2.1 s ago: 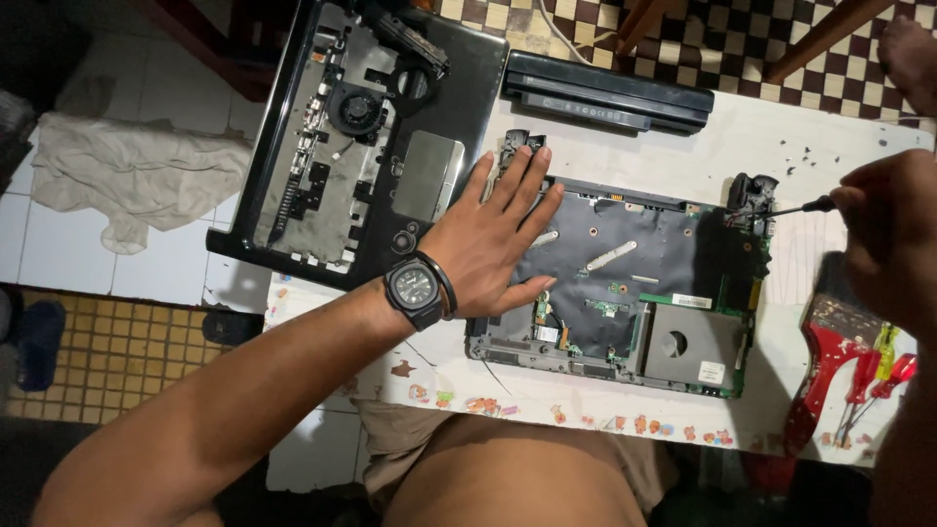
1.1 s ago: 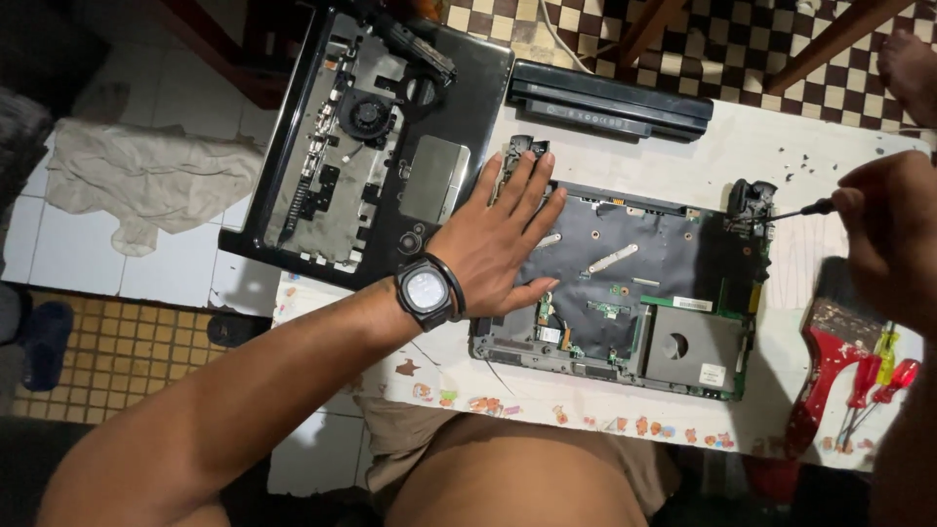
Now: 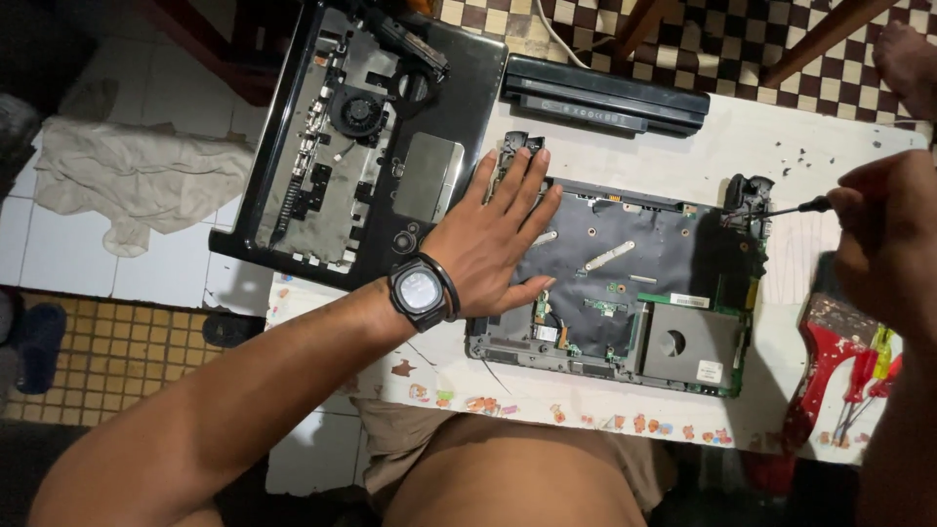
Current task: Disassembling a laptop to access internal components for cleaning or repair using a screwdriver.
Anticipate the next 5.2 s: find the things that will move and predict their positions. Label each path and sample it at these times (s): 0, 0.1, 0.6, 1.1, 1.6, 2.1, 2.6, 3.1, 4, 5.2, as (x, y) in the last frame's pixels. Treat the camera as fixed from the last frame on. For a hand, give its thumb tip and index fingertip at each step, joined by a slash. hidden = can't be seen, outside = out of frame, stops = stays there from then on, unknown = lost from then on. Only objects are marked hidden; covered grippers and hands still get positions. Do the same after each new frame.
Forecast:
right hand: (842, 196)/(854, 183) (841, 197)/(854, 184) (838, 197)/(848, 187) (848, 183)/(855, 182) (841, 192)/(849, 181) (840, 204)/(846, 188) (839, 204)/(849, 185) (824, 213)/(836, 189) (839, 190)/(857, 182) (914, 295)/(920, 272)

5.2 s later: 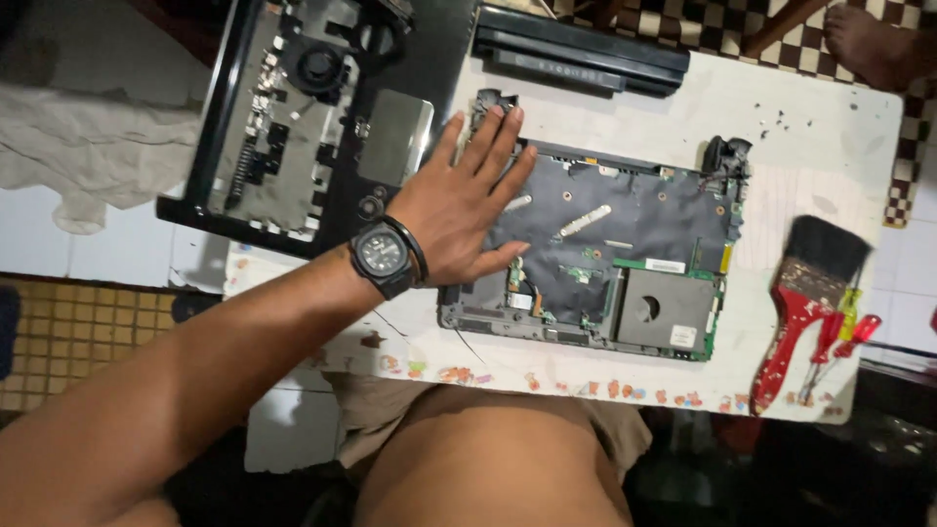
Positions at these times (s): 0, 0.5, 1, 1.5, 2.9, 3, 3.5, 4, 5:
left hand: (527, 244)/(535, 148) (525, 244)/(534, 150) (525, 243)/(534, 151) (527, 245)/(537, 149) (540, 350)/(539, 256) (529, 352)/(542, 251) (533, 242)/(577, 153) stops
right hand: (880, 261)/(887, 239) (898, 275)/(903, 257) unknown

